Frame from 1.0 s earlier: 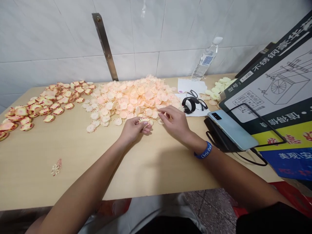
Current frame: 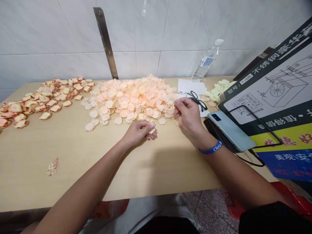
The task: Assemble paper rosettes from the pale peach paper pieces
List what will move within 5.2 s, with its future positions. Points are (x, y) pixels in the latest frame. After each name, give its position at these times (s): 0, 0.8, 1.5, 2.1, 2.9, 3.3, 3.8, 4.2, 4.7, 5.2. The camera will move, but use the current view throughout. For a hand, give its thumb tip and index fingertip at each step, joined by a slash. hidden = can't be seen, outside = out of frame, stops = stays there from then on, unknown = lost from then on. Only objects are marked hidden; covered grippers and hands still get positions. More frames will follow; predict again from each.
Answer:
small stack of pale peach paper petals: (152, 129) (144, 124) (150, 127) (149, 122) (148, 122) (149, 123) (150, 127) (150, 124) (142, 117) hidden
left hand: (159, 125)/(155, 133) (148, 114)/(142, 129) (157, 120)/(150, 132) (153, 120)/(147, 126) (151, 117)/(149, 122) (153, 121)/(143, 128) (155, 121)/(145, 131) (151, 121)/(148, 128) (143, 112)/(144, 115) (137, 108)/(132, 98)
right hand: (171, 102)/(175, 108) (152, 130)/(152, 127) (165, 106)/(170, 113) (159, 112)/(164, 115) (155, 120)/(157, 119) (158, 121)/(157, 123) (147, 130)/(149, 127) (167, 106)/(167, 110) (169, 109)/(163, 103) (158, 117)/(157, 109)

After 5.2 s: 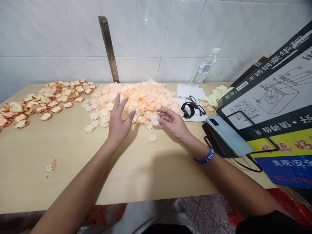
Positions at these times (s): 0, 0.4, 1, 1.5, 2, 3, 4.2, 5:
pale peach paper petal: (152, 137) (152, 137) (153, 135) (150, 126) hidden hidden hidden hidden
left hand: (137, 111)/(133, 101) (152, 124)/(149, 129) (138, 115)/(139, 113) (151, 126)/(150, 125) (113, 103)/(108, 93) (101, 119)/(104, 123) (97, 94)/(99, 90) (46, 108)/(42, 106)
right hand: (158, 120)/(157, 112) (153, 124)/(151, 117) (152, 133)/(153, 135) (150, 129)/(153, 128) (147, 135)/(147, 135) (145, 132)/(146, 138) (146, 136)/(145, 134) (145, 136)/(145, 134)

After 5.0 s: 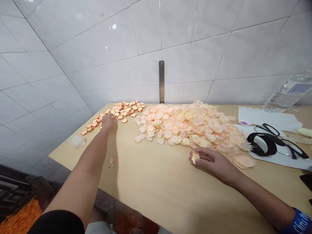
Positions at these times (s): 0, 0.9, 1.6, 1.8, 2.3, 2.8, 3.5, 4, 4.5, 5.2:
red-edged yellow paper petal stack: (195, 157) (196, 157) (194, 156) (197, 153) (198, 157) (202, 152) (202, 158) (200, 152) (200, 155) (203, 153)
left hand: (115, 117)/(113, 115) (106, 115)/(109, 115) (146, 151)/(146, 141) (186, 162)/(187, 141) (206, 165)/(213, 150) (210, 165)/(210, 145) (209, 166)/(210, 149) (208, 161)/(200, 148) (212, 168)/(207, 149) (205, 159)/(204, 148)
right hand: (192, 158)/(190, 156) (194, 163)/(192, 157) (193, 160)/(192, 155) (196, 156)/(195, 153) (199, 153)/(197, 157) (207, 153)/(202, 154) (200, 154)/(196, 154) (207, 155)/(196, 155) (204, 153)/(201, 159) (209, 153)/(199, 154)

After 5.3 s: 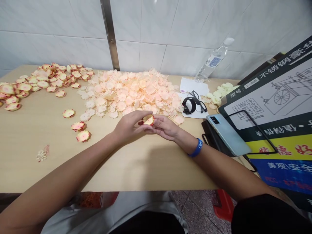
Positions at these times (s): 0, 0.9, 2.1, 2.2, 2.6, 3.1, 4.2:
left hand: (153, 127)/(153, 113) (153, 127)/(152, 112) (152, 129)/(152, 113) (153, 130)/(153, 113) (150, 126)/(151, 111) (148, 127)/(150, 109) (151, 121)/(151, 116)

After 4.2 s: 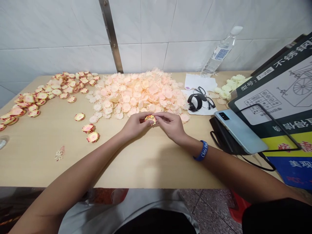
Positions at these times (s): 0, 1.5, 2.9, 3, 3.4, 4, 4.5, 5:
red-edged yellow paper petal stack: (151, 120) (145, 118) (149, 115) (148, 118) (144, 120) (141, 112) (143, 114) (142, 115)
left hand: (155, 120)/(155, 116) (153, 115)/(152, 117) (150, 115)/(153, 112) (150, 113)/(153, 111) (145, 114)/(148, 112) (144, 114)/(144, 107) (146, 107)/(148, 115) (153, 119)/(148, 118)
right hand: (155, 117)/(151, 116) (156, 115)/(153, 115) (152, 117)/(150, 118) (152, 118)/(150, 120) (149, 128)/(145, 131) (168, 104)/(167, 94) (159, 113)/(153, 109) (154, 118)/(150, 116)

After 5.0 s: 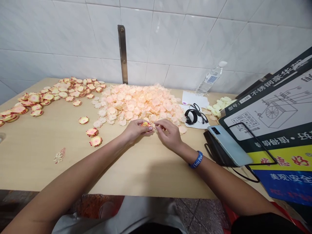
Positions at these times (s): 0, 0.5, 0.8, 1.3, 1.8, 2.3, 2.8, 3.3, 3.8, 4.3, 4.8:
red-edged yellow paper petal stack: (146, 124) (147, 126) (150, 128) (154, 128) (150, 125) (151, 127) (151, 131) (147, 124) (149, 123) (150, 128) (150, 132)
left hand: (156, 128)/(150, 127) (155, 131)/(152, 127) (153, 124)/(152, 122) (154, 129)/(158, 130) (151, 125)/(151, 125) (156, 130)/(147, 130) (158, 131)/(150, 132) (151, 119)/(143, 128) (151, 119)/(148, 123) (156, 126)/(149, 128) (155, 129)/(150, 132)
right hand: (157, 127)/(153, 125) (153, 130)/(152, 131) (156, 127)/(155, 130) (157, 126)/(154, 123) (158, 125)/(155, 123) (156, 127)/(152, 126) (158, 129)/(154, 131) (160, 133)/(154, 135) (171, 116)/(168, 115) (156, 127)/(156, 124) (156, 130)/(153, 131)

